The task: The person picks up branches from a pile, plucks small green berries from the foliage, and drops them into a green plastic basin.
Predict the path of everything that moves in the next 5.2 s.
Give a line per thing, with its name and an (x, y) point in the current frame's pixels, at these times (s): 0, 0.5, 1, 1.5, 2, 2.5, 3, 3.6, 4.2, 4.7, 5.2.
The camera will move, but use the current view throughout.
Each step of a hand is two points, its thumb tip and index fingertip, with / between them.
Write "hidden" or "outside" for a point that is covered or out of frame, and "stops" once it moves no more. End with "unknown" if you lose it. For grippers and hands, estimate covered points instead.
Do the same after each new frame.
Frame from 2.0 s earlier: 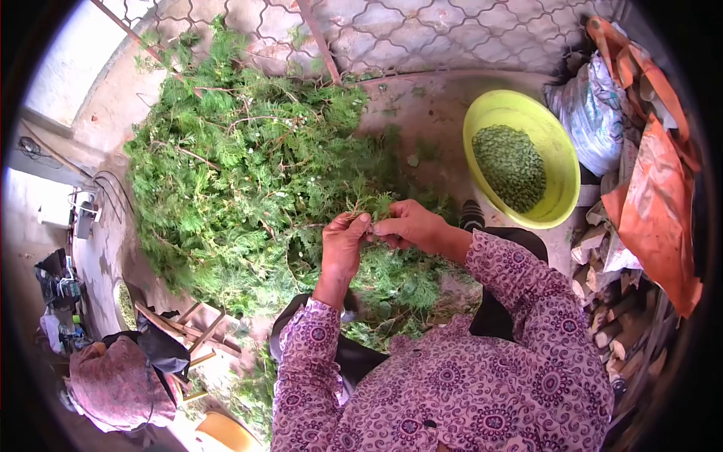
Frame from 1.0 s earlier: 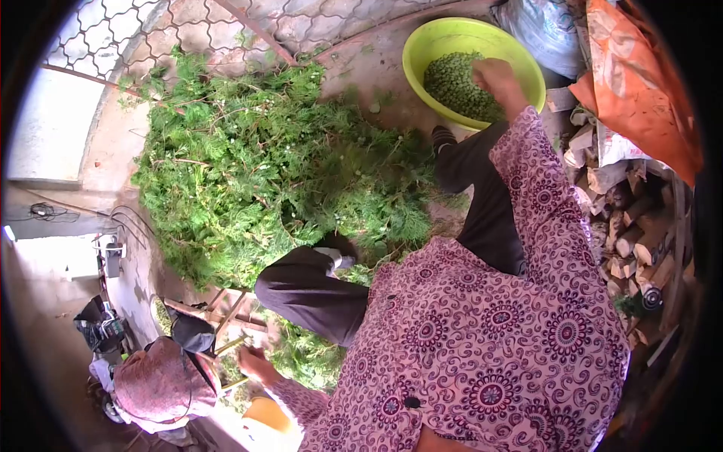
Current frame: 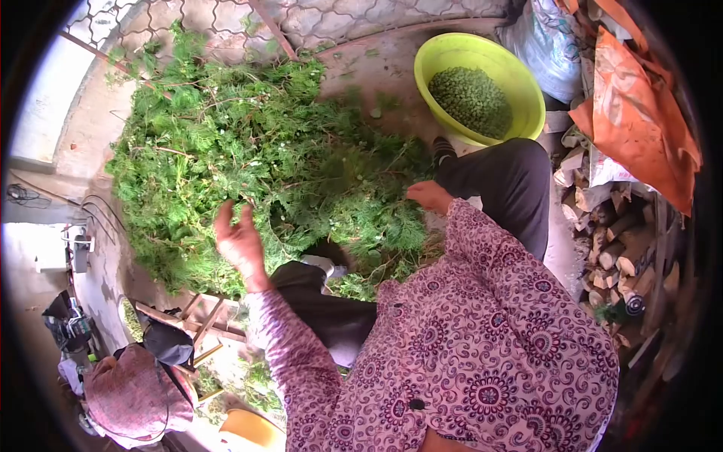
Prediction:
feathery green cypress sprig: hidden hidden (345, 183) (338, 161) (314, 180) (291, 169) (293, 170) (304, 168) (310, 172) (318, 171) (288, 172)
left hand: (247, 211)/(233, 206) (296, 184)/(284, 175) (350, 190)/(346, 177) (315, 167)/(322, 164) (298, 165)/(304, 160) (311, 171)/(316, 173) (301, 169)/(300, 165) (315, 174)/(313, 172) (319, 176)/(320, 173) (321, 179)/(324, 174) (290, 176)/(285, 178)
right hand: (407, 193)/(410, 195) (395, 188)/(396, 189) (354, 176)/(348, 171) (369, 165)/(367, 149) (334, 174)/(334, 175) (324, 188)/(316, 180) (329, 168)/(327, 175) (324, 185)/(325, 179) (330, 177)/(324, 178) (327, 179)/(328, 178) (353, 152)/(353, 156)

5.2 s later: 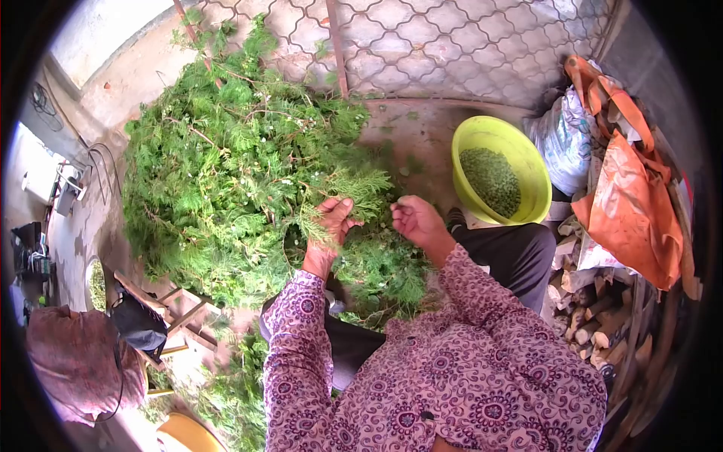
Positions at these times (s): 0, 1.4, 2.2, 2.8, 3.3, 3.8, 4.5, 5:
cypress sprig laden with pale berries: hidden hidden (371, 221) (392, 174) (397, 165) (456, 134) (381, 168) (380, 167)
left hand: (346, 201)/(341, 202) (354, 237)/(348, 230) (336, 206)/(327, 201) (376, 199)/(374, 202) (394, 191)/(389, 184) (399, 202)/(394, 199) (390, 173)/(394, 175) (379, 181)/(380, 174)
right hand: (404, 198)/(403, 201) (313, 178)/(305, 149) (376, 243)/(379, 237) (411, 203)/(411, 198) (418, 157)/(420, 167) (481, 119)/(478, 128) (399, 196)/(402, 192) (415, 164)/(410, 154)

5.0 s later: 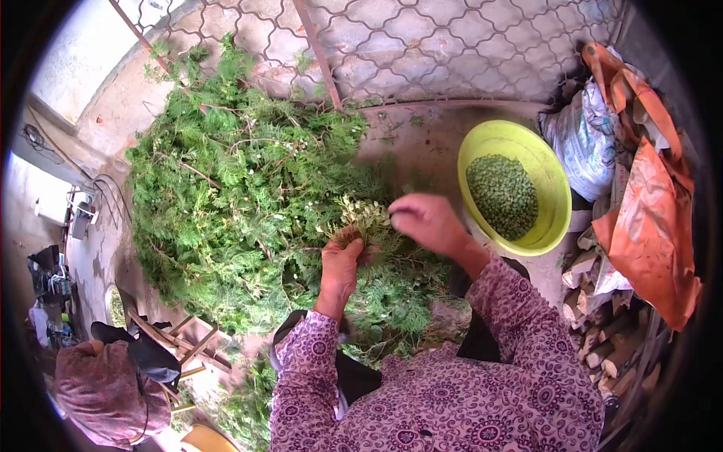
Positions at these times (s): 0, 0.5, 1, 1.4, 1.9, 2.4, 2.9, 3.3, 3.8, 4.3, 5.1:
cypress sprig laden with pale berries: (361, 221) (365, 222) (366, 230) (367, 236) (365, 242) (360, 249) (344, 240) (346, 235) (346, 232) (342, 228) (357, 240)
left hand: (361, 239)/(362, 229) (371, 243)/(366, 236) (375, 251)/(370, 245) (380, 256)/(372, 256) (375, 257)/(369, 254) (367, 272)/(369, 257) (348, 256)/(347, 248) (358, 250)/(346, 249) (361, 245)/(351, 243) (348, 241)/(339, 245) (368, 255)/(364, 248)
right hand: (397, 228)/(391, 214) (395, 216)/(390, 214) (387, 239)/(391, 244) (384, 239)/(388, 247) (381, 248)/(380, 250) (392, 256)/(388, 258) (382, 244)/(383, 251) (396, 214)/(393, 210) (373, 242)/(373, 244) (397, 238)/(394, 239) (380, 239)/(377, 243)

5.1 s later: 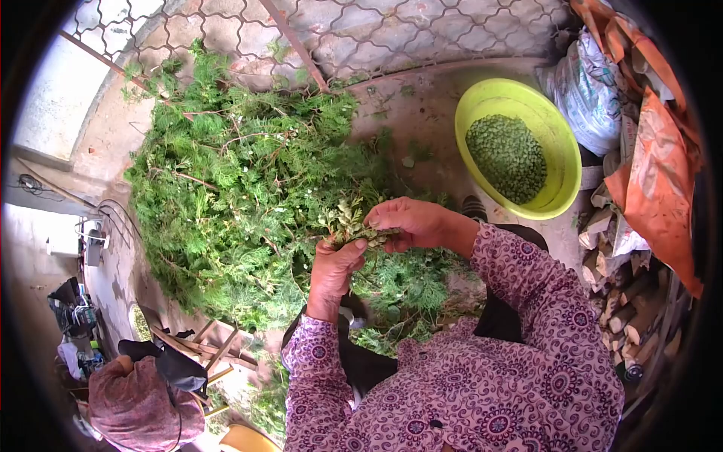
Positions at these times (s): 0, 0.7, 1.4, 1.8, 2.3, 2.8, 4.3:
cypress sprig laden with pale berries: (349, 229) (348, 230) (351, 231) (338, 226) (333, 226) (335, 221) (356, 215)
left hand: (364, 243)/(358, 236) (362, 245)/(356, 241) (369, 247)/(357, 246) (346, 235)/(343, 246) (346, 235)/(339, 242) (351, 229)/(347, 232) (377, 232)/(372, 222)
right hand: (373, 225)/(371, 229) (379, 235)/(376, 236) (378, 243)/(378, 240) (379, 238)/(372, 235) (381, 212)/(384, 213) (362, 229)/(370, 234) (377, 224)/(378, 219)

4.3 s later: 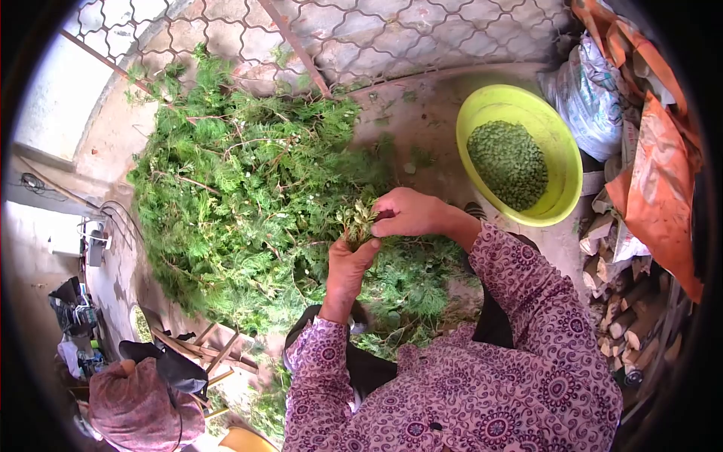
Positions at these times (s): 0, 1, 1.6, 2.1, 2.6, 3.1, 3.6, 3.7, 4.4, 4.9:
cypress sprig laden with pale berries: (357, 223) (352, 229) (344, 226) (341, 231) (353, 238) (356, 237) (352, 236) (353, 236) (382, 239) (384, 241)
left hand: (378, 240)/(373, 230) (356, 237)/(356, 241) (357, 237)/(357, 241) (355, 241)/(354, 244) (359, 250)/(357, 249) (365, 248)/(365, 248) (367, 244)/(368, 245) (370, 246)/(369, 247) (385, 253)/(388, 251) (397, 255)/(401, 254)
right hand: (377, 232)/(379, 226) (388, 184)/(382, 188) (360, 230)/(365, 204) (354, 223)/(362, 205) (376, 190)/(375, 192) (370, 208)/(370, 211) (369, 231)/(374, 234) (368, 237)/(374, 235) (478, 131)/(488, 114) (394, 235)/(370, 225)

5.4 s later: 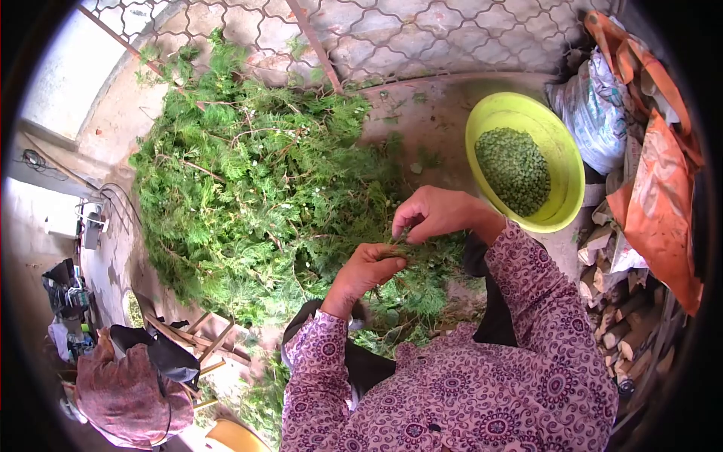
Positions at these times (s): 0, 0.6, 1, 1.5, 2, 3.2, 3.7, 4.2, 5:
cypress sprig laden with pale berries: (398, 246) (356, 248) (208, 345) (251, 405) hidden hidden hidden hidden hidden
cypress branch with long bare stem: hidden hidden hidden hidden hidden (451, 297) (435, 283) (424, 285) (420, 284)
left hand: (404, 261)/(410, 259) (357, 257)/(360, 257) (220, 348)/(230, 354) (271, 411)/(251, 412) (379, 281)/(358, 269) (419, 276)/(426, 274) (462, 294)/(454, 277) (423, 281)/(418, 276) (428, 281)/(425, 279)
right hand: (413, 241)/(399, 235) (521, 134)/(520, 126) (518, 157)/(519, 149) (518, 175)/(518, 167) (507, 203)/(507, 192) (462, 300)/(446, 289) (458, 285)/(449, 278) (457, 293)/(457, 273) (447, 295)/(446, 285)

